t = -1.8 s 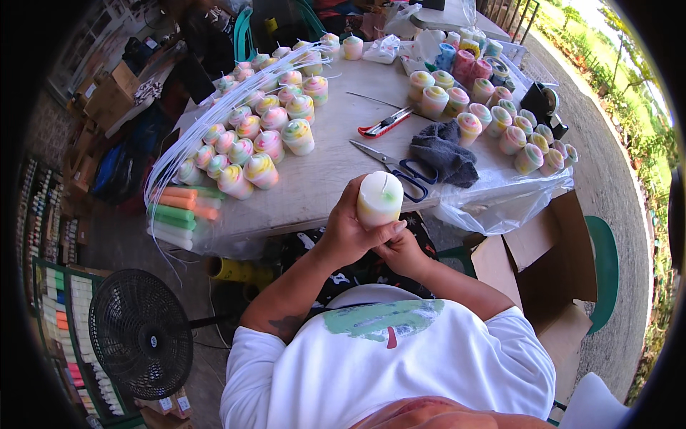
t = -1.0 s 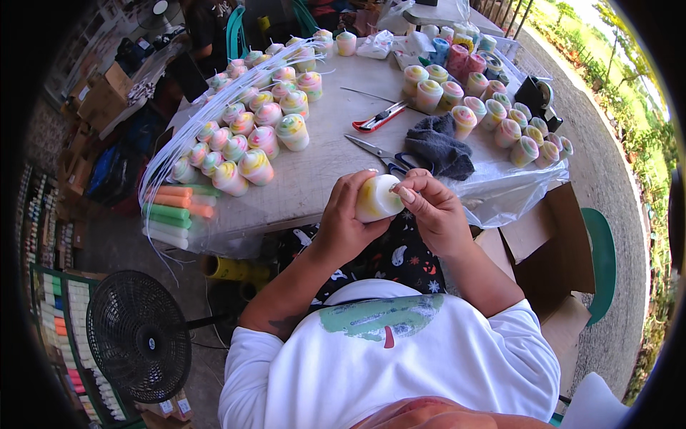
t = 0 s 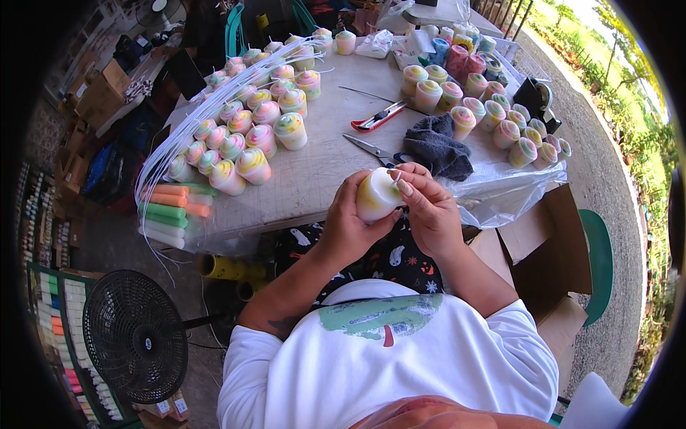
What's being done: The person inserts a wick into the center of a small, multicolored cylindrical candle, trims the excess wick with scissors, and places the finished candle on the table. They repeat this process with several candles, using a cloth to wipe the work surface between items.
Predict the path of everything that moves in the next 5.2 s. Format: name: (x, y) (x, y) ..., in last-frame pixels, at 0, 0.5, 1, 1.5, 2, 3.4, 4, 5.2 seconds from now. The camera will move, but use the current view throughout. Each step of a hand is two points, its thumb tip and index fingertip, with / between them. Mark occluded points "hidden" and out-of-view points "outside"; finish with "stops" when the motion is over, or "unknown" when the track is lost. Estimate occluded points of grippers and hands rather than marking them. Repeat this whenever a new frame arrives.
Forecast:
multicolored swirl candle: (378, 194) (384, 199) (373, 195) (373, 197) (373, 198) (341, 196) (356, 195) (349, 197)
blue-handled scissors: (384, 157) (384, 157) (384, 157) (384, 157) (384, 157) (388, 160) (454, 167) (434, 167)
long white wick string: (397, 178) (393, 174) (397, 192) (294, 228) (291, 231) hidden hidden hidden
left hand: (395, 214)/(373, 175) (401, 220)/(380, 181) (374, 211)/(367, 167) (367, 212)/(366, 169) (375, 213)/(368, 170) (360, 210)/(336, 180) (366, 210)/(348, 177) (359, 211)/(334, 171)
right hand: (405, 190)/(393, 175) (401, 187)/(391, 177) (405, 206)/(405, 193) (406, 220)/(406, 206) (408, 211)/(402, 202) (407, 176)/(412, 164) (406, 194)/(412, 168) (409, 208)/(407, 182)

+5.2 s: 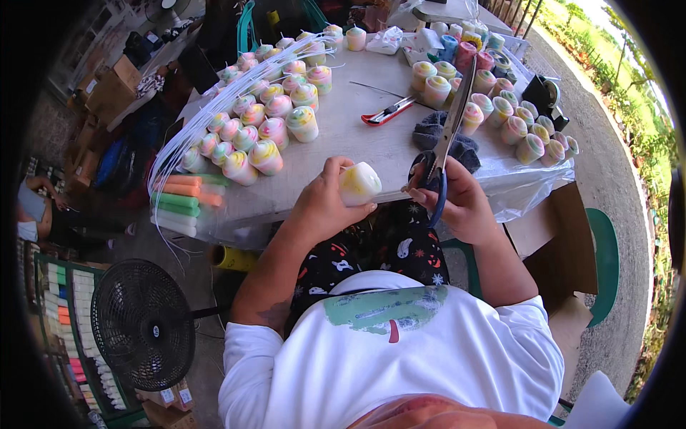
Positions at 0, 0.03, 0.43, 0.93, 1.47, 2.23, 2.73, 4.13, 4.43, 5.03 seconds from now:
multicolored swirl candle: (359, 183) (353, 174) (324, 135) stops
multicolored swirl candle: (422, 75) (422, 75) (422, 75) (422, 75) (422, 75) (422, 75) (422, 75) (401, 62) (386, 119) (328, 188)
blue-handled scissors: (442, 156) (445, 156) (408, 178) (362, 190) (371, 163) (397, 146) stops
long white wick string: hidden hidden (287, 185) (305, 145) (295, 141) (428, 180) (484, 228) (517, 136) (420, 147) (535, 266)
left hand: (369, 198)/(345, 158) (364, 196)/(337, 156) (350, 129)/(324, 107) (305, 154)/(307, 151) (295, 145)/(299, 145) (423, 189)/(426, 187) (350, 239)/(355, 232) (393, 46)/(406, 54) (359, 100)/(397, 110) (320, 197)/(321, 160)
right hand: (417, 195)/(415, 169) (425, 192)/(423, 166) (415, 208)/(403, 202) (383, 202)/(363, 220) (368, 171)/(374, 189) (442, 176)/(426, 172) (613, 219)/(611, 213) (529, 142)/(531, 129) (438, 161)/(439, 145) (585, 121)/(587, 117)

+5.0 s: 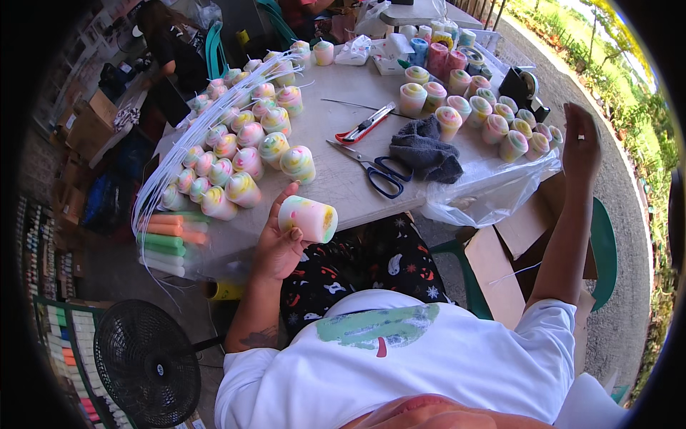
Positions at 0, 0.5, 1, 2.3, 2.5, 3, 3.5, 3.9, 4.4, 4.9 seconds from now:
multicolored swirl candle: (308, 219) (303, 226) (381, 214) (461, 203) stops
red utility knife: (366, 124) (353, 131) (460, 155) (487, 207) (489, 200) (494, 197) (491, 196) (481, 206) stops
long white wick string: (531, 266) (533, 181) stops
left hand: (298, 232)/(297, 191) (303, 244)/(311, 210) (393, 232)/(385, 193) (463, 218)/(465, 187) unknown
right hand: (566, 111)/(568, 105) (351, 114)/(374, 105) (455, 167)/(448, 142) (481, 213)/(490, 221) (483, 205)/(492, 214) (484, 204)/(492, 213) (482, 202)/(490, 211) (479, 210)/(487, 220) (480, 205)/(485, 211) (478, 204)/(487, 212)

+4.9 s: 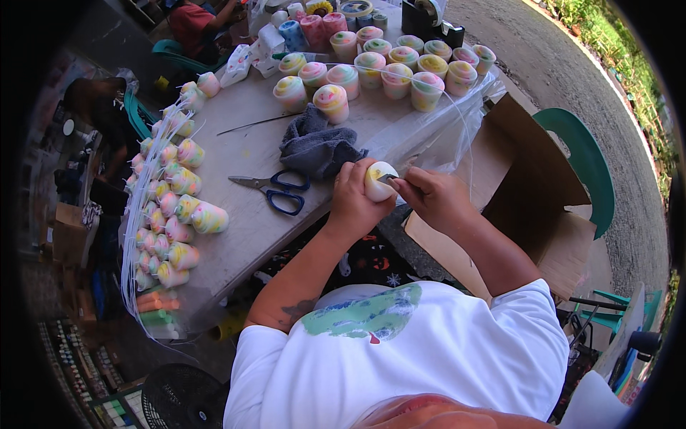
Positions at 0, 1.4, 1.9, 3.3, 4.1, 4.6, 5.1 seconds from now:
multicolored swirl candle: (381, 181) (375, 180) (368, 183) (375, 185) (367, 190) (368, 188) (328, 168)
red utility knife: (393, 181) (411, 163) (401, 172) (391, 188) (405, 183) (396, 186) (409, 169)
left hand: (391, 194)/(375, 161) (390, 194)/(373, 161) (378, 203)/(369, 165) (395, 205)/(366, 174) (382, 205)/(366, 169) (369, 200)/(363, 165) (302, 150)/(333, 152)
right hand: (396, 181)/(415, 184) (404, 175)/(418, 181) (398, 178)/(407, 178) (396, 196)/(414, 197) (407, 191)/(415, 185) (397, 194)/(408, 189) (414, 177)/(411, 165)

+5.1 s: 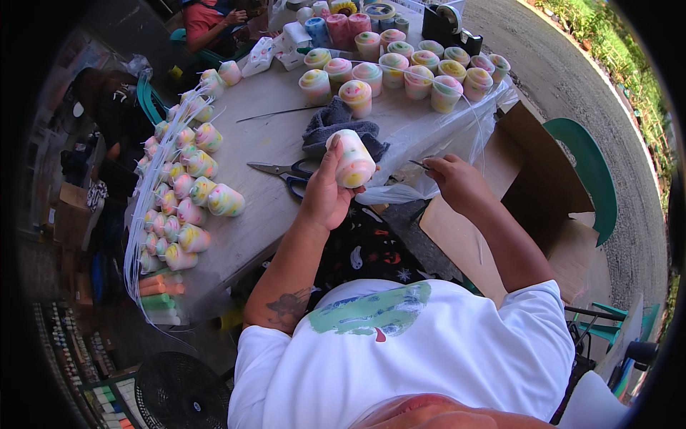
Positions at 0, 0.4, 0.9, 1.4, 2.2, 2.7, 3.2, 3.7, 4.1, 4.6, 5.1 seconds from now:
multicolored swirl candle: (350, 159) (349, 157) (344, 155) (353, 148) (292, 228) (304, 207) (315, 198) (295, 175) (263, 218) (272, 189) (261, 197)
red utility knife: (426, 166) (412, 170) (437, 169) (416, 155) (431, 117) (421, 116) stops
dark gray cloth: (341, 127) (341, 127) (341, 127) (341, 127) (341, 127) (325, 127) (300, 176) (325, 133) (281, 133) (273, 146) (273, 146)
long white wick string: (479, 129) (479, 129) (479, 129) (479, 129) (479, 129) (479, 129) (479, 129) (479, 129) (483, 168) (483, 210) (432, 194)
left hand: (327, 139)/(355, 144) (318, 136)/(354, 143) (333, 142)/(351, 143) (343, 137)/(355, 134) (308, 243)/(302, 214) (326, 219)/(289, 181) (351, 213)/(342, 181) (325, 176)/(295, 150) (283, 225)/(245, 196) (281, 205)/(262, 163) (291, 210)/(239, 175)
right hand: (430, 174)/(427, 163) (411, 182)/(397, 161) (419, 184)/(392, 162) (413, 159)/(408, 150) (394, 127)/(390, 112) (323, 102)/(331, 99) (307, 185)/(318, 161) (324, 154)/(312, 158) (256, 143)/(274, 113) (498, 218)/(487, 209) (427, 204)/(423, 200)

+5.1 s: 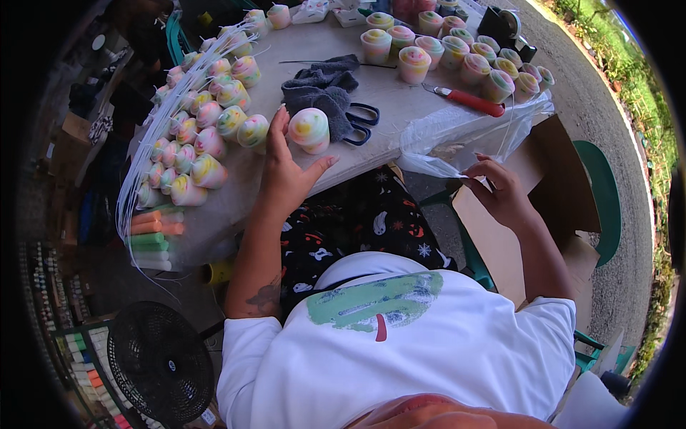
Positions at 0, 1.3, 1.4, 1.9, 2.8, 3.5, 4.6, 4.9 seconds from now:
multicolored swirl candle: (309, 130) (309, 130) (309, 130) (326, 138) (332, 145) (336, 148) (346, 154) (347, 161)
long white wick string: (472, 175) (355, 178) (365, 165) (366, 139) (362, 145) (370, 147) (374, 132) hidden
left hand: (331, 158)/(283, 109) (338, 186)/(331, 163) (341, 166)/(306, 121) (334, 156)/(312, 113) (337, 163)/(324, 121) (334, 167)/(327, 121) (362, 176)/(344, 128) (338, 158)/(345, 114)
right hand: (468, 182)/(466, 177) (373, 182)/(367, 174) (385, 171)/(378, 163) (390, 145)/(383, 134) (395, 163)/(372, 145) (390, 155)/(387, 145) (390, 141)/(382, 131) (382, 101)/(367, 86)

